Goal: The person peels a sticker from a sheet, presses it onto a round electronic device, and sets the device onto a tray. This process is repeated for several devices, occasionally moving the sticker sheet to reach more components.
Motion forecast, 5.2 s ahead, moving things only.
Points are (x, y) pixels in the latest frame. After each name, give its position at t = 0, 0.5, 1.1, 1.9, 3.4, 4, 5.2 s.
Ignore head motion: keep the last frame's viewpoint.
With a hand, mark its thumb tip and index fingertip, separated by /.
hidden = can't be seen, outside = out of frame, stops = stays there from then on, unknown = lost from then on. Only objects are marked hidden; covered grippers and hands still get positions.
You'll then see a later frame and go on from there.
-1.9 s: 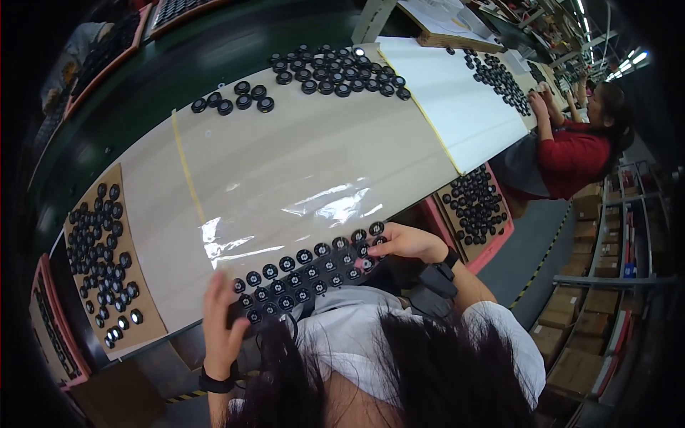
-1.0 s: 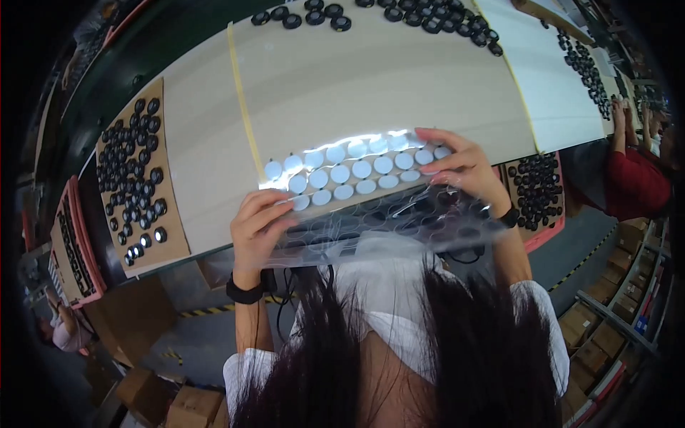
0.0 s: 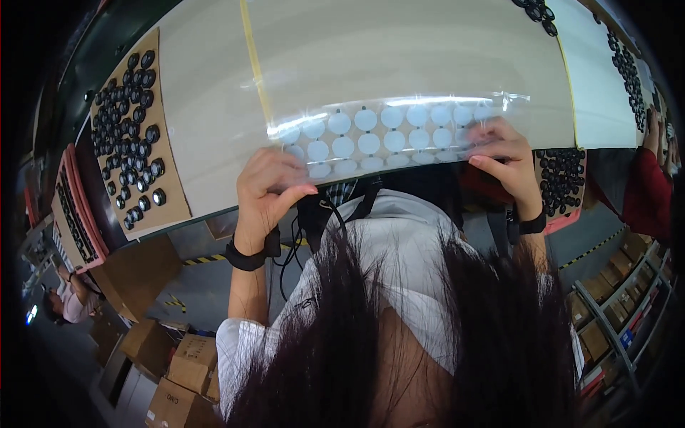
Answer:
clear plastic sticker sheet: (391, 134) (391, 141) (383, 127) (377, 110) (394, 113) (326, 95) (385, 118)
left hand: (306, 175)/(299, 172) (313, 171)/(303, 173) (305, 157)/(288, 169) (386, 182)/(388, 132) (280, 167)/(241, 134) (224, 150)/(208, 123) (291, 145)/(283, 92)
right hand: (473, 156)/(471, 149) (469, 157)/(469, 151) (461, 140)/(478, 140) (457, 119)/(470, 77) (509, 122)/(530, 86) (512, 16)/outside outside

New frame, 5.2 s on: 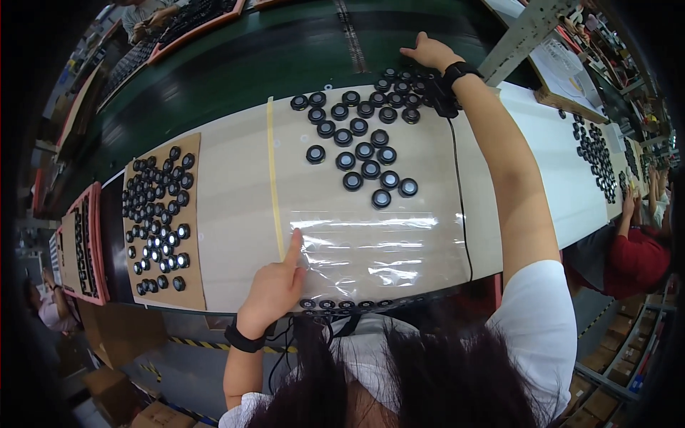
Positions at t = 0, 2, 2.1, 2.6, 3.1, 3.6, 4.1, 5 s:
round black device: (381, 198) (381, 198) (381, 198) (381, 198) (381, 198) (380, 201) (373, 257) (381, 255)
round black logo sticker: hidden (371, 258) (378, 269) (389, 195) (404, 205) (498, 153) hidden hidden
round black logo sticker: hidden hidden (392, 264) (392, 264) (404, 285) (442, 228) (389, 242) (374, 239)
left hand: (296, 270)/(294, 227) (354, 237)/(339, 208) (360, 238)/(344, 209) (356, 241)/(338, 214) (359, 238)/(339, 210) (385, 214)/(373, 189) (384, 249)/(368, 204) (383, 239)/(357, 203)
right hand: (402, 50)/(418, 40) (378, 249)/(380, 247) (385, 254)/(387, 251) (399, 255)/(392, 210) (412, 273)/(413, 210) (459, 213)/(491, 154) (413, 221)/(439, 140) (399, 214)/(424, 142)

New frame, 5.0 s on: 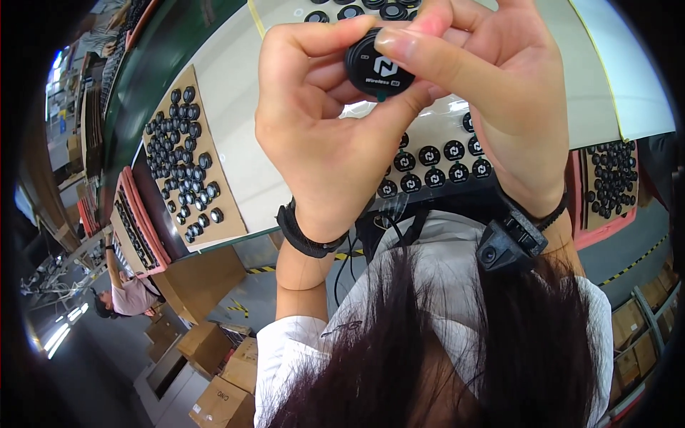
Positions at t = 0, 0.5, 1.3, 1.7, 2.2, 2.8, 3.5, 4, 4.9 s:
round black device: (377, 64) (370, 86) (418, 110) (424, 121) (431, 110) (419, 96) (434, 94) (380, 33) outside
round black logo sticker: hidden hidden hidden hidden hidden hidden hidden outside (418, 4)
round black logo sticker: (384, 66) (372, 88) (422, 115) (427, 125) (433, 111) (419, 93) (437, 95) (377, 33) hidden
left hand: (415, 81)/(345, 29) (411, 107)/(351, 34) (434, 139)/(396, 57) (441, 143)/(409, 67) (475, 142)/(426, 44) (463, 108)/(432, 37) (434, 114)/(439, 52) (351, 41)/(389, 16) (315, 28)/outside
right hand: (413, 16)/outside (433, 2)/outside (448, 96)/outside (430, 97)/outside (435, 100)/(431, 3) (438, 94)/(432, 6) (450, 79)/outside (479, 18)/outside (444, 39)/(436, 8)

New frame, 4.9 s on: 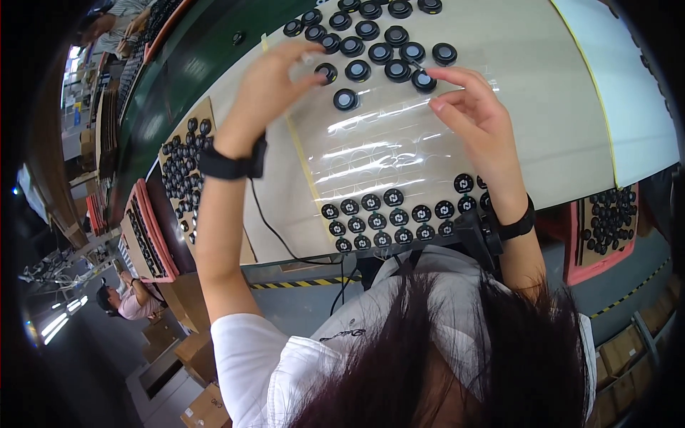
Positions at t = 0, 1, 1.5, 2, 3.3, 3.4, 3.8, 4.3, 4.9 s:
round black device: (345, 100) (337, 233) (346, 238) (336, 262) (179, 99) stops
round black device: (325, 73) (325, 73) (325, 73) (325, 73) (325, 73) (325, 73) (325, 73) (324, 75) (306, 104)
round black logo sticker: (415, 65) (380, 195) (375, 202) (370, 192) hidden hidden hidden hidden hidden
round black logo sticker: (393, 197) (393, 197) (393, 197) (393, 197) (394, 197) (390, 199) (335, 135) (389, 61) outside
round black logo sticker: (370, 202) (370, 202) (370, 202) (370, 202) (370, 202) (370, 202) (370, 202) (390, 179) (375, 98)
left hand: (320, 79)/(320, 49) (374, 212)/(368, 143) (353, 212)/(373, 160) (362, 206)/(372, 141) (335, 140)/(314, 121) (338, 155)/(311, 133) (341, 156)/(312, 133) (347, 111)/(316, 88) (331, 126)/(309, 75)
right hand: (438, 103)/(433, 68) (377, 168)/(400, 181) (368, 188)/(378, 185) (360, 180)/(375, 182) (400, 190)/(401, 182) (400, 194)/(399, 184) (378, 200)/(348, 150) (398, 182)/(398, 80) (391, 88)/outside

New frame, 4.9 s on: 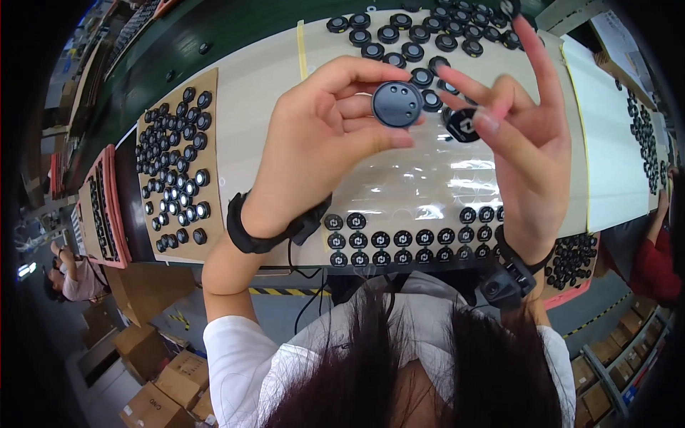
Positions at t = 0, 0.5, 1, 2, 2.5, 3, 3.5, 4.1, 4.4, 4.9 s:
round black device: (397, 104) (406, 131) (400, 110) (183, 74) stops
round black device: (394, 61) (394, 61) (394, 61) (394, 61) (413, 88) (434, 126) (438, 124) (422, 123) (429, 120) (431, 133)
round black logo sticker: (510, 6) hidden hidden (509, 105) (495, 138) (468, 134) (458, 134) (446, 138) (459, 131) (451, 144)
round black logo sticker: (464, 124) (412, 133) (406, 117) hidden hidden hidden hidden hidden hidden hidden
left hand: (410, 133)/(400, 77) (410, 160)/(405, 97) (417, 147)/(396, 81) (361, 46)/(366, 25) (418, 110)/(423, 82) (447, 159)/(451, 87) (446, 162)/(456, 96) (430, 142)/(430, 79) (431, 144)/(421, 75) (449, 155)/(445, 90)
right hand: (485, 122)/(506, 38) (430, 104)/(441, 30) (415, 99)/(440, 11) (515, 138)/(521, 113) (503, 145)/(512, 145) (476, 114)/(492, 131) (480, 114)/(494, 140) (474, 115)/(478, 131) (482, 111)/(489, 134) (477, 133)/(480, 130)

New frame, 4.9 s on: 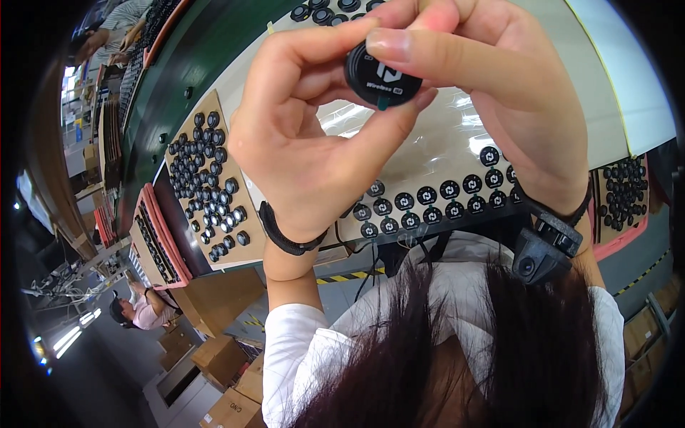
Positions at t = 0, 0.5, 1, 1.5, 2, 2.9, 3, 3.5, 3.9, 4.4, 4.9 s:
clear plastic sticker sheet: (433, 155) (433, 155) (433, 155) (413, 156) (424, 156) stops
round black device: (381, 73) (356, 73) hidden hidden hidden hidden hidden hidden hidden hidden hidden
round black device: (392, 29) (392, 29) (392, 29) (392, 29) (392, 29) (392, 29) (384, 29) (387, 28) (434, 103) (420, 111) (409, 107)
round black logo sticker: (387, 73) (358, 74) hidden hidden hidden hidden hidden hidden hidden hidden hidden
round black logo sticker: (375, 188) (375, 188) (375, 188) (373, 189) (332, 155) outside outside outside hidden hidden hidden
round black logo sticker: (354, 194) (354, 194) (354, 194) (354, 194) (354, 194) (404, 158) (414, 145) (497, 72) (491, 68) (434, 111) (414, 110)
left hand: (405, 87)/(355, 26) (370, 94)/(322, 39) (237, 17)/(228, 11) (339, 126)/(311, 95) (342, 123)/(304, 92) (359, 80)/(350, 49) (375, 68)/(373, 39) (414, 57)/(408, 43) (435, 104)/(446, 93) (443, 150)/(432, 71) (427, 137)/(411, 70)
right hand: (371, 46)/(388, 42) (367, 39)/outside (395, 192)/(390, 178) (377, 173)/(381, 168) (372, 192)/(346, 146) (417, 174)/(419, 36) (436, 153)/(457, 15) (513, 71)/outside unknown

